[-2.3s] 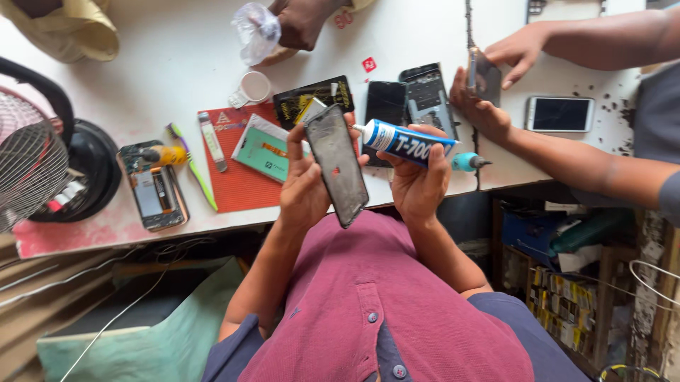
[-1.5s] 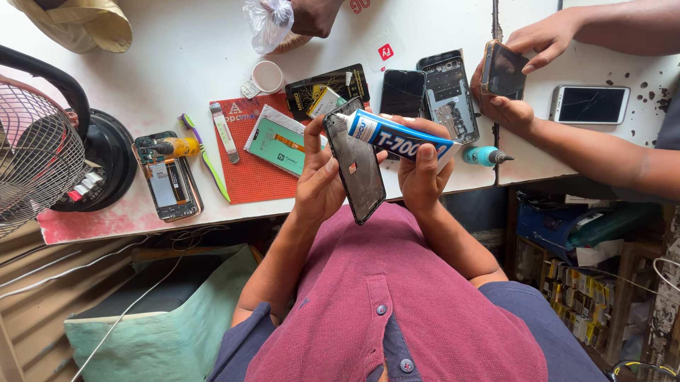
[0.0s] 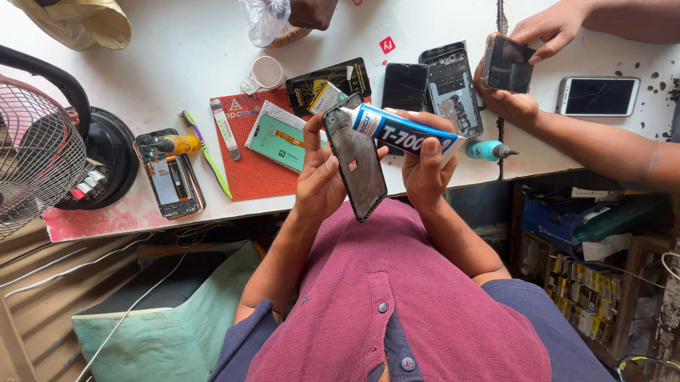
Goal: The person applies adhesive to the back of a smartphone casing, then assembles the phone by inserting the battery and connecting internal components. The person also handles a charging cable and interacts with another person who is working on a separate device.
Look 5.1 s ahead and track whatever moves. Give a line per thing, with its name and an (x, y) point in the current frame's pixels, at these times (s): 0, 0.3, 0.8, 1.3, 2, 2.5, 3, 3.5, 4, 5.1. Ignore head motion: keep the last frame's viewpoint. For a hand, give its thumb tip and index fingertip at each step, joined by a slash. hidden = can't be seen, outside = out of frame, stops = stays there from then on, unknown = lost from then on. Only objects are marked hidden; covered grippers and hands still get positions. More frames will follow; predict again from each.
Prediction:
smartphone frame with internal components: (356, 158) (355, 158) (354, 158) (353, 158) (351, 158) (350, 158) (350, 158) (355, 171) (289, 172) (248, 172)
blue T-7000 glue tube: (402, 133) (403, 132) (407, 130) (409, 128) (408, 127) (412, 125) (410, 126) (431, 110) (394, 112) (294, 138)
left hand: (335, 157)/(321, 110) (334, 158)/(319, 110) (334, 157)/(319, 109) (333, 158)/(318, 108) (332, 158)/(316, 108) (330, 158)/(315, 109) (331, 158)/(316, 109) (328, 165)/(331, 115) (255, 157)/(290, 124) (209, 165)/(249, 131)
right hand: (433, 141)/(420, 117) (434, 140)/(421, 117) (436, 139)/(422, 116) (437, 137)/(423, 114) (438, 135)/(423, 112) (439, 134)/(426, 112) (439, 135)/(426, 111) (466, 114)/(442, 97) (407, 107)/(404, 96) (347, 68)/(344, 59)

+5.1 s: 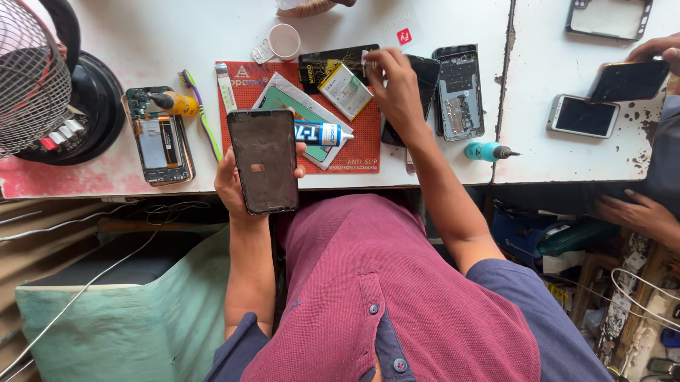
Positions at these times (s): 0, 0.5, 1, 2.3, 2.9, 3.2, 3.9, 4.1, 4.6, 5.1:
smartphone frame with internal components: (263, 161) (252, 156) (252, 156) (245, 158) (245, 158) (246, 158) (249, 159) (255, 160) (266, 161) (269, 157)
blue T-7000 glue tube: (316, 133) (301, 124) (307, 123) (297, 125) (298, 125) (298, 124) (303, 127) (308, 128) (320, 131) (324, 129)
small white glue cap: (368, 58) (364, 84) (374, 121) (366, 125) (367, 125) (366, 125) (366, 128) (368, 130) (358, 134) (359, 134)
left hand: (225, 150)/(269, 119) (211, 147)/(249, 108) (210, 145)/(252, 105) (204, 150)/(241, 112) (205, 148)/(241, 112) (206, 148)/(241, 112) (209, 150)/(245, 111) (215, 150)/(256, 111) (226, 150)/(268, 110) (229, 145)/(275, 108)
right hand: (369, 69)/(367, 60) (368, 92)/(368, 79) (384, 127)/(388, 115) (374, 133)/(380, 122) (376, 134)/(382, 123) (376, 133)/(381, 122) (371, 130)/(380, 125) (374, 124)/(378, 131) (363, 133)/(360, 135) (363, 137)/(362, 134)

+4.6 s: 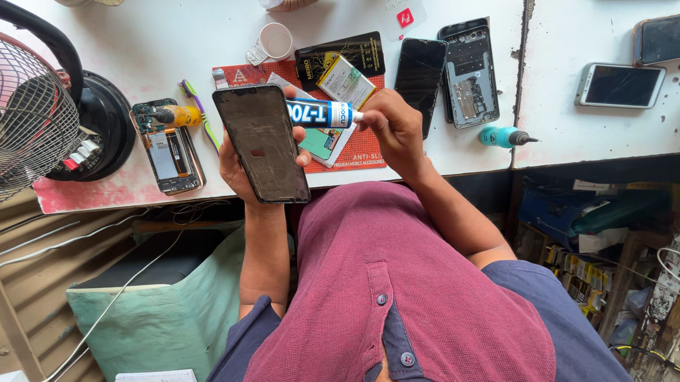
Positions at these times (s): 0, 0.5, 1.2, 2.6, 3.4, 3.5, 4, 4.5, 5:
smartphone frame with internal components: (262, 144) (265, 140) (281, 134) (271, 145) (270, 158) (271, 158) (254, 144) (282, 131) (259, 136)
blue T-7000 glue tube: (317, 114) (321, 111) (331, 110) (345, 54) stops
small white glue cap: (358, 117) (358, 116) hidden hidden (344, 92) stops
green-backed replacement screen with orange flex cable: (321, 142) (321, 142) (321, 142) (321, 142) (256, 99) (260, 99) (303, 93) (378, 87) (399, 125)
left hand: (222, 133)/(263, 92) (224, 128)/(271, 90) (237, 118)/(285, 92) (247, 133)/(250, 108) (245, 145)/(253, 122) (243, 145)/(252, 122) (213, 133)/(247, 95) (228, 126)/(257, 69) (229, 143)/(213, 89)
right hand: (360, 114)/(359, 117) (361, 118)/(361, 116) (359, 115)/(355, 127) (345, 107)/(347, 87) (305, 115)/(307, 90) (307, 114)/(310, 94) (374, 103)/(364, 91) (453, 115)/(396, 94) (444, 181)/(354, 152)

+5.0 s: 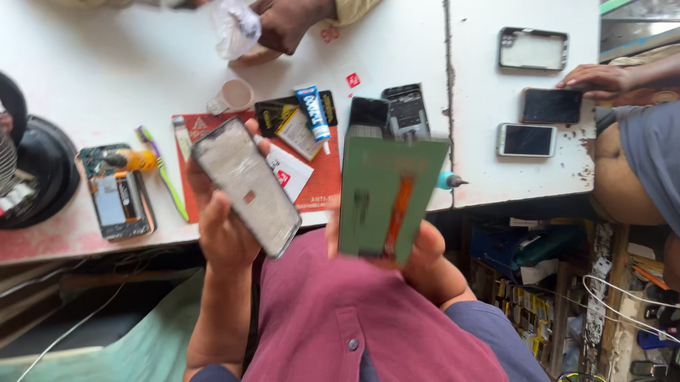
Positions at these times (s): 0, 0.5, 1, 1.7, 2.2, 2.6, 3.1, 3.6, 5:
smartphone frame with internal components: (246, 188) (294, 157) (297, 157) (319, 162) (322, 162) (319, 162) (323, 162) (324, 164) (319, 168)
green-backed replacement screen with orange flex cable: (389, 198) (324, 150) (327, 152) (327, 154) (328, 154) (328, 154) (330, 156) (331, 158) (328, 166)
left hand: (219, 197)/(201, 145) (289, 157)/(263, 116) (296, 160)/(269, 123) (325, 185)/(293, 135) (327, 186)/(298, 142) (323, 182)/(295, 141) (324, 184)/(299, 146) (325, 186)/(299, 148) (327, 201)/(300, 165)
right hand: (423, 224)/(339, 199) (336, 198)/(330, 147) (336, 198)/(331, 149) (339, 211)/(330, 158) (342, 214)/(333, 160) (342, 215)/(334, 160) (341, 219)/(333, 162) (340, 225)/(333, 164) (332, 230)/(326, 173)

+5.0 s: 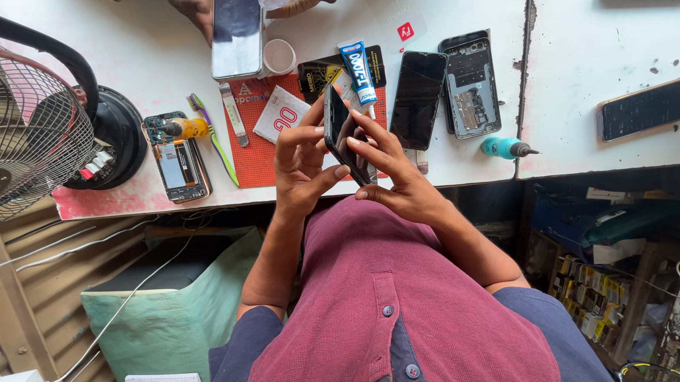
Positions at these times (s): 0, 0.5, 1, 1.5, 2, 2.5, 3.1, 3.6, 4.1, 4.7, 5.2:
smartphone frame with internal components: (342, 136) (339, 124) (346, 136) (355, 124) (358, 128) (353, 128) (353, 128) (353, 128) (355, 128) stops
green-backed replacement screen with orange flex cable: (352, 134) (342, 121) hidden hidden hidden hidden hidden hidden hidden hidden hidden
left hand: (349, 172)/(322, 131) (349, 141)/(301, 103) (313, 101)/(338, 72) (348, 109)/(354, 69) (359, 117)/(353, 72) (351, 113)/(347, 76) (348, 112)/(346, 76) (348, 109)/(348, 75) (347, 108)/(350, 76) (353, 110)/(355, 75) (353, 107)/(355, 73)
right hand: (355, 202)/(350, 142) (355, 166)/(348, 121) (364, 161)/(356, 126) (361, 124)/(374, 104) (365, 127)/(377, 105) (364, 124)/(372, 111) (363, 127)/(365, 110) (363, 126)/(363, 109) (364, 125)/(363, 111) (366, 128)/(365, 114) (367, 128)/(363, 117)

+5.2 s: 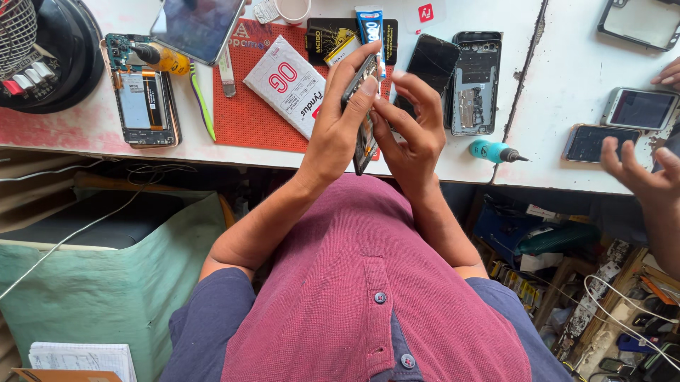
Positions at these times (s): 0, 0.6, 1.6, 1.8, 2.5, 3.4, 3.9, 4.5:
smartphone frame with internal components: (362, 112) (360, 110) (343, 122) (332, 126) (306, 109) (251, 99) (178, 110) (178, 110)
smartphone with lit lock screen: (198, 25) (198, 25) (198, 25) (198, 25) (198, 25) (73, 107) (158, 233) (250, 164)
left hand: (369, 86)/(374, 49) (367, 97)/(359, 56) (351, 105)/(340, 71) (338, 110)/(326, 76) (299, 90)/(283, 69) (173, 110)/(176, 107) (176, 210)/(197, 205) (159, 145)/(161, 144)
right hand: (374, 112)/(375, 99) (375, 107)/(374, 94) (359, 106)/(357, 81) (348, 108)/(346, 85) (319, 97)/(314, 76) (254, 72)/(247, 35) (239, 207)/(225, 193) (282, 186)/(273, 156)

